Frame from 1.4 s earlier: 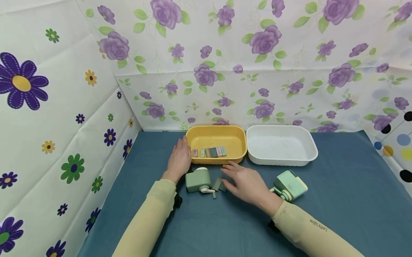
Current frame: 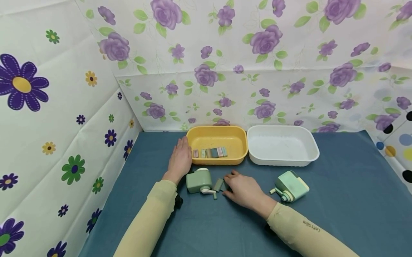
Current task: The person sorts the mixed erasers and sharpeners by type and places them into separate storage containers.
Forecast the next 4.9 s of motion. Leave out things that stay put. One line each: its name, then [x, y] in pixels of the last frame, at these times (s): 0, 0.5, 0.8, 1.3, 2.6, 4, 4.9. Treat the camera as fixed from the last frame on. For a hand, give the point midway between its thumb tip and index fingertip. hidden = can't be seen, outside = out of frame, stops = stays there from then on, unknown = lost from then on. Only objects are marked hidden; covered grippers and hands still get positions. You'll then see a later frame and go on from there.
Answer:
dark teal eraser: [226, 186] [227, 186] [229, 187] [230, 187] [230, 187] [226, 177] [229, 154]
right hand: [221, 184] [222, 186] [225, 187] [226, 188] [226, 188] [221, 175] [224, 153]

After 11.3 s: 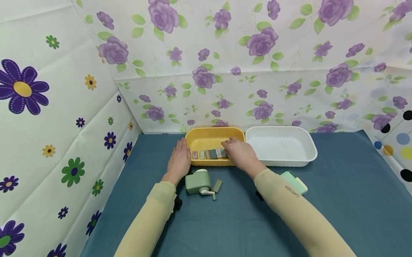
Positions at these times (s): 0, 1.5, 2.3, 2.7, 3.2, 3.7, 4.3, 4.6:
right hand: [220, 148] [213, 178] [213, 187] stops

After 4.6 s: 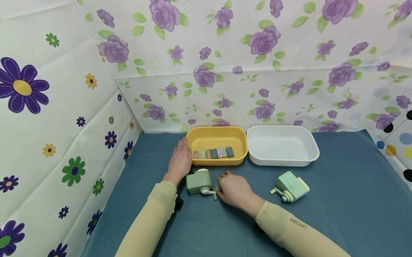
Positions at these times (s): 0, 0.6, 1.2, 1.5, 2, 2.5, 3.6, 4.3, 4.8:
olive green eraser: [218, 186] [219, 186] [218, 186] [219, 186] [220, 186] [222, 185] [223, 172] [231, 160] [236, 151]
right hand: [216, 187] [217, 187] [216, 188] [216, 187] [218, 187] [220, 186] [218, 172] [226, 159] [232, 152]

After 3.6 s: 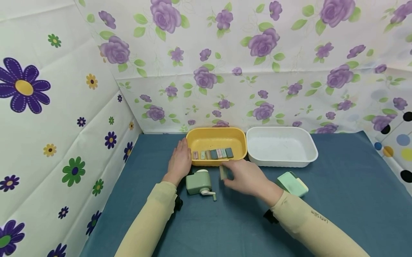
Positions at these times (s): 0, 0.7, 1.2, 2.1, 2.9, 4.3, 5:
olive green eraser: [223, 173] [230, 161] [236, 152] stops
right hand: [218, 172] [226, 160] [231, 153] [229, 149] [234, 149] [231, 150] [229, 148]

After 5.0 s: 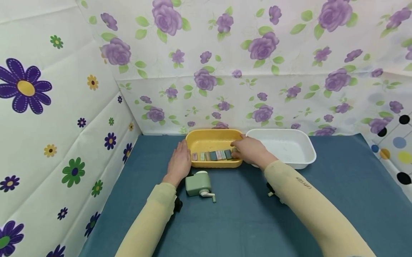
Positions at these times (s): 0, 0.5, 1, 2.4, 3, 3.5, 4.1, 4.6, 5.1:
right hand: [228, 150] [236, 150] [264, 140] [304, 141] stops

